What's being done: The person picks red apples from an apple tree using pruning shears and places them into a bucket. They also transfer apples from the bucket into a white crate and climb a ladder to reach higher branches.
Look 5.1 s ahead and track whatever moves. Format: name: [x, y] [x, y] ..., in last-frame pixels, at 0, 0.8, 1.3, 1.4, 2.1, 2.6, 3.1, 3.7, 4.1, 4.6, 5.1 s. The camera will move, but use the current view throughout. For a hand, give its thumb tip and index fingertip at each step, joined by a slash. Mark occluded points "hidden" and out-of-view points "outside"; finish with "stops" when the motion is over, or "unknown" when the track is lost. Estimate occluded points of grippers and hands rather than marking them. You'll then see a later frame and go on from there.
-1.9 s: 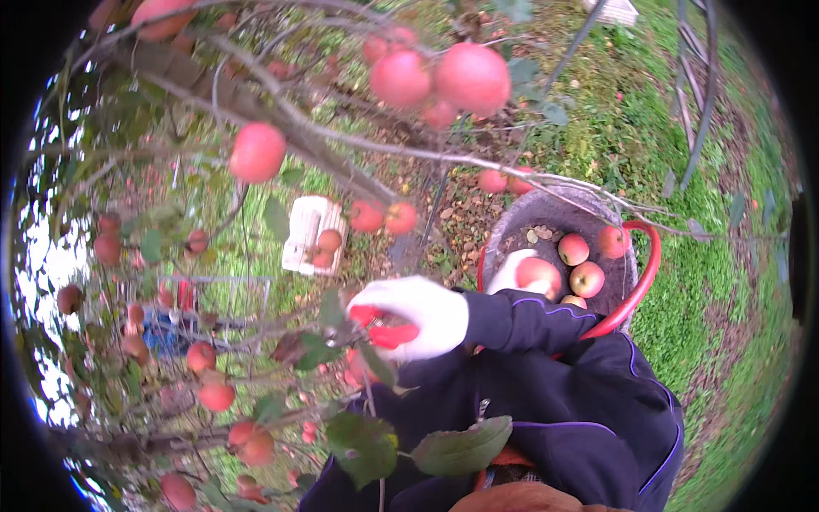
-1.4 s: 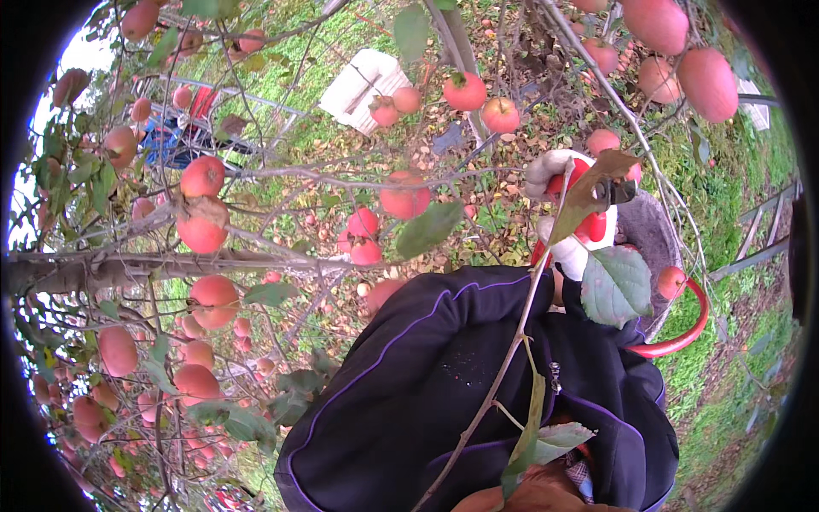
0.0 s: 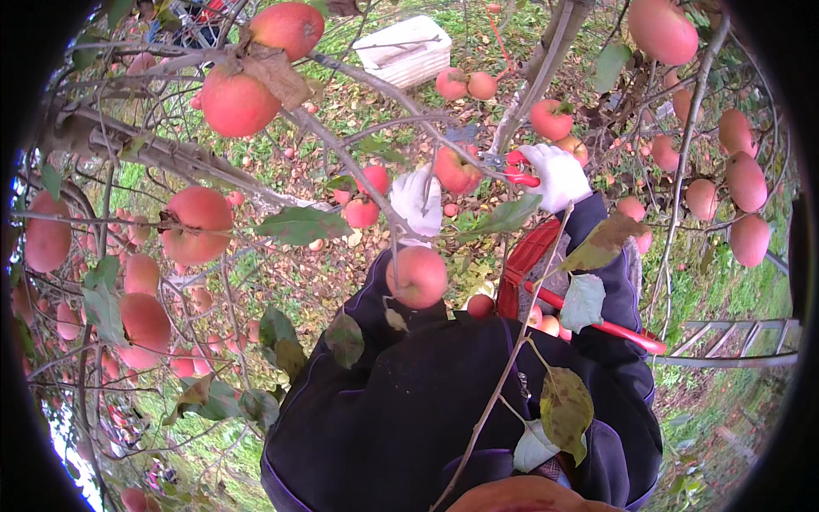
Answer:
red-handled pruning shears: [509, 168] [513, 166] [531, 165] [553, 157] [491, 203] [476, 207] [474, 205] [498, 193] [492, 190] [485, 192] [522, 218]
red bucket with gray lining: [563, 282] [543, 281] [542, 277] [545, 275] [582, 286] [572, 293] [579, 290] [576, 295] [574, 295] [577, 295] [584, 296]
red apple: [457, 168] [455, 167] [442, 165] [443, 167] [433, 179] [438, 182] [460, 177] [463, 174] [456, 176] [462, 179] [460, 188]
left hand: [433, 184]/[428, 166] [437, 163]/[448, 146] [439, 173]/[424, 150] [435, 173]/[429, 149] [434, 187]/[410, 163] [418, 177]/[419, 156] [436, 181]/[436, 155] [438, 176]/[444, 152] [434, 175]/[443, 151] [436, 177]/[453, 153] [415, 178]/[431, 162]
right hand: [528, 183]/[522, 150] [536, 174]/[525, 144] [543, 180]/[538, 149] [555, 186]/[552, 151] [498, 222]/[506, 204] [490, 231]/[499, 214] [485, 235]/[497, 220] [504, 218]/[516, 201] [501, 212]/[509, 203] [495, 210]/[500, 207] [524, 235]/[534, 228]

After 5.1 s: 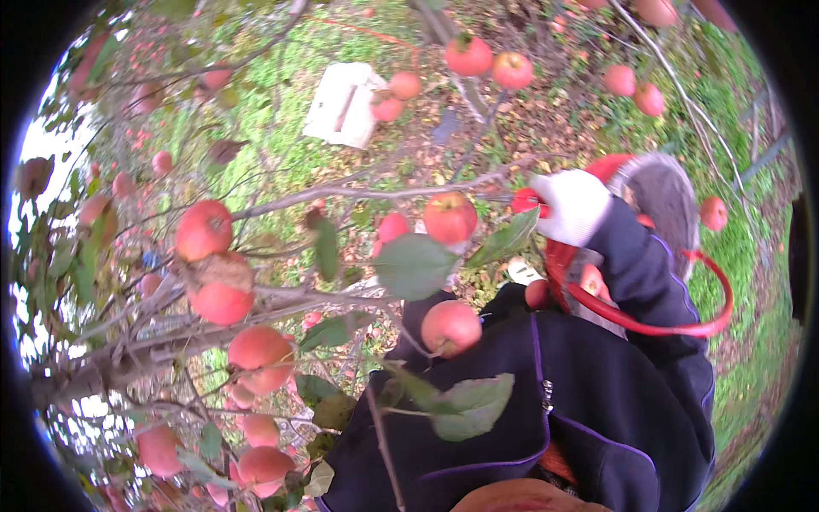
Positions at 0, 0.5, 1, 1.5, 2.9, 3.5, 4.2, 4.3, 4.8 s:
red-handled pruning shears: [522, 201] [544, 251] [567, 295] [665, 336] [687, 305] [690, 343] [638, 361] [634, 349] [564, 267]
red bucket with gray lining: [633, 230] [655, 246] [667, 258] [712, 312] [675, 341] [632, 321] [541, 246] [544, 247] [538, 243]
red apple: [449, 218] [484, 287] [552, 315] hidden [662, 381] hidden hidden hidden hidden
left hand: [408, 238]/[414, 208] [432, 263]/[447, 237] [534, 292]/[555, 273] [665, 306]/[667, 279] [682, 402]/[671, 395] [629, 312]/[626, 313] [543, 263]/[540, 261] [537, 265]/[530, 261] [402, 295]/[389, 292]
right hand: [536, 216]/[541, 199] [553, 278]/[531, 240] [570, 326]/[550, 284] [655, 367]/[648, 332] [682, 316]/[672, 298] [681, 345]/[682, 349] [630, 365]/[631, 359] [626, 355]/[627, 349] [564, 285]/[562, 264]

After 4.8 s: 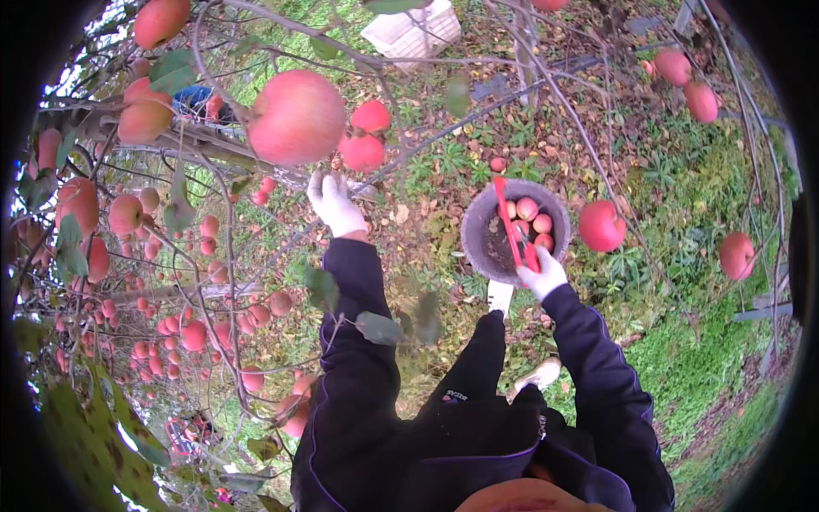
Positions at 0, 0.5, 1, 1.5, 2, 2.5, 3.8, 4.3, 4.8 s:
red-handled pruning shears: [529, 252] [448, 166] [425, 139] [438, 131] [497, 149] [452, 144] [424, 130] [405, 113] [383, 113]
red apple: [371, 119] [371, 119] [371, 119] [371, 119] [385, 176] [416, 145] [394, 129] [388, 130] [380, 135]
red apple: [362, 152] [362, 152] [362, 152] [362, 152] [377, 208] [387, 196] [386, 186] stops
left hand: [334, 176]/[325, 170] [340, 138]/[348, 140] [339, 151]/[313, 141] [363, 132]/[370, 131] [365, 150]/[379, 147] [381, 141]/[398, 144] [371, 132]/[394, 144] [368, 137]/[392, 149] [354, 135]/[384, 155]
right hand: [518, 270]/[528, 249] [442, 184]/[453, 168] [418, 156]/[425, 145] [427, 145]/[429, 128] [476, 166]/[476, 141] [431, 165]/[441, 122] [398, 126]/[405, 114] [377, 128]/[400, 99] [369, 135]/[385, 114]

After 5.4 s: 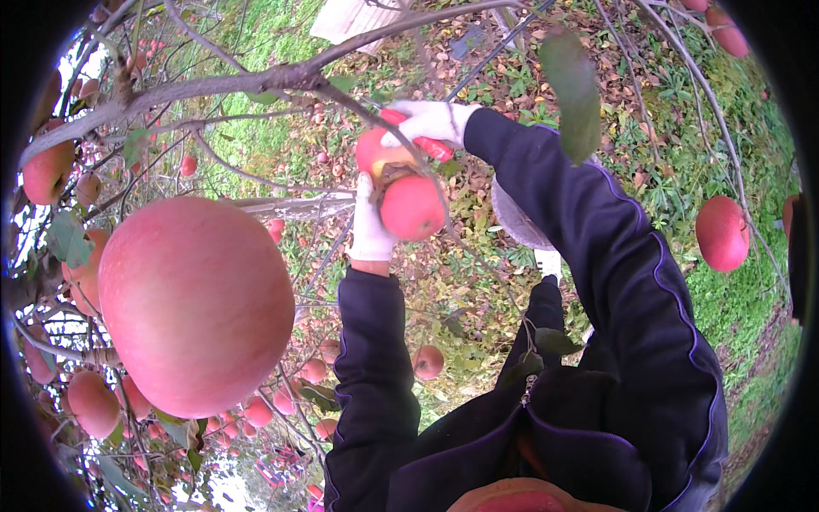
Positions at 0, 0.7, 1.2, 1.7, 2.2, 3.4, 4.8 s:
red-handled pruning shears: [409, 132] [546, 249] [547, 254] [541, 243] [470, 225] [566, 273] [613, 382]
red apple: [385, 152] [520, 238] [529, 238] [523, 186] stops
red apple: [413, 207] [389, 249] [383, 227] [397, 228] [428, 236] [537, 287] [615, 275]
left hand: [359, 171]/[390, 158] [351, 204]/[375, 194] [343, 207]/[362, 189] [348, 207]/[377, 195] [377, 213]/[401, 205] [538, 305]/[521, 269] [622, 284]/[614, 253]
right hand: [381, 145]/[374, 124] [537, 228]/[523, 232] [540, 234]/[533, 239] [533, 254]/[525, 231] [454, 259]/[438, 196] [561, 297]/[539, 256] [608, 387]/[614, 371]

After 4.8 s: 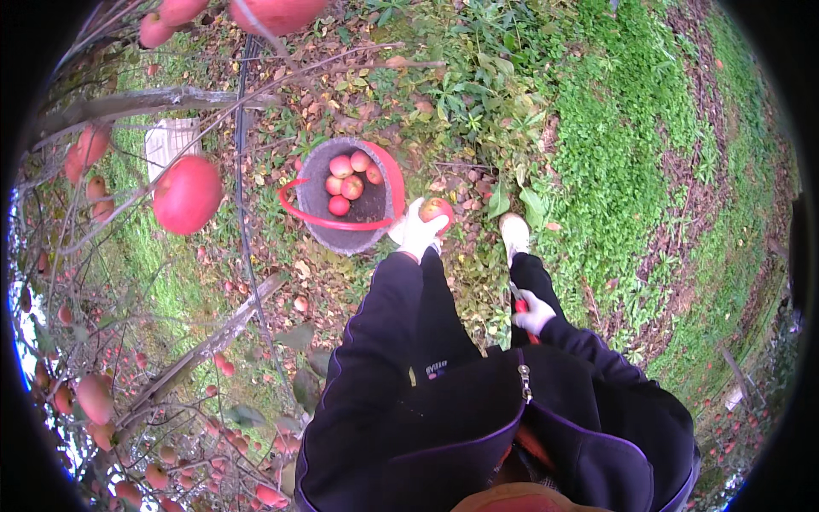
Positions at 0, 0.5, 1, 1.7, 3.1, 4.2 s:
red-handled pruning shears: [521, 306] [545, 285] [552, 286] [538, 263] [378, 201] [382, 189]
red bucket with gray lining: [348, 195] [348, 195] [348, 195] [351, 192] [358, 193] [367, 191]
red apple: [435, 215] [399, 138] [389, 121] stops
left hand: [444, 218]/[421, 198] [412, 141]/[385, 130] [402, 140]/[383, 122] [321, 213]/[299, 225] [284, 204]/[280, 202] [269, 213]/[269, 194]
right hand: [514, 316]/[518, 294] [542, 292]/[552, 270] [547, 294]/[559, 272] [538, 272]/[543, 251] [382, 204]/[372, 189] [384, 191]/[374, 173]

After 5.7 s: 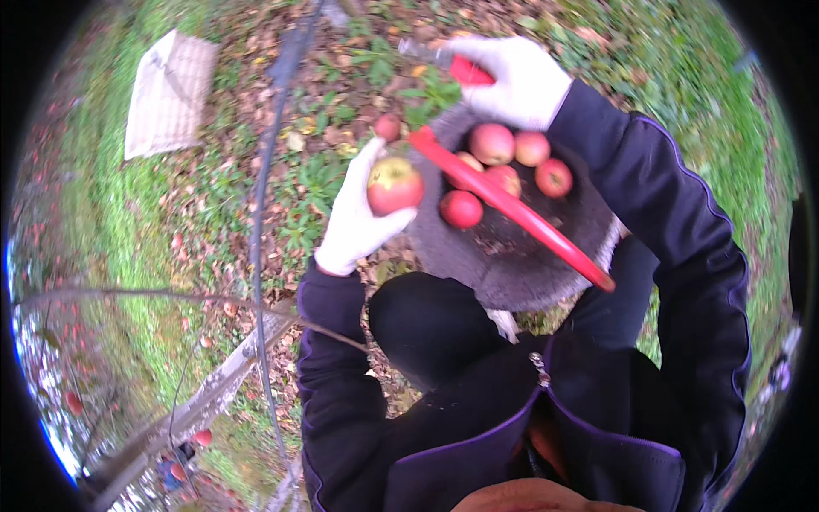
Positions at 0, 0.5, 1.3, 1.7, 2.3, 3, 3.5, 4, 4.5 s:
red-handled pruning shears: [454, 64] [589, 148] [596, 148] [595, 152] [537, 186] [504, 152] [580, 117] [585, 153] [545, 175]
red bucket with gray lining: [509, 205] [522, 195] [527, 192] [532, 192] [526, 195] stops
red apple: [461, 209] [461, 209] [461, 209] [461, 209] [461, 209] [461, 209] [461, 209] [462, 202] [479, 194]
red and yellow apple: [394, 187] [494, 248] [471, 242] stops
red apple: [466, 166] [466, 166] [470, 179] [489, 195] [496, 166] [472, 145] [490, 156] [518, 170] [518, 170]
left hand: [416, 213]/[380, 145] [496, 256]/[518, 235] [460, 188]/[460, 155] [483, 213]/[478, 172] [494, 190]/[487, 150] [483, 168]/[462, 128] [496, 167]/[485, 147] [467, 214]/[449, 188] [477, 186]/[483, 179]
right hand: [471, 97]/[460, 63] [575, 154]/[590, 118] [577, 153]/[592, 118] [579, 156]/[595, 121] [547, 194]/[537, 161] [524, 157]/[506, 128] [561, 130]/[562, 109] [570, 163]/[576, 128] [548, 186]/[541, 148]

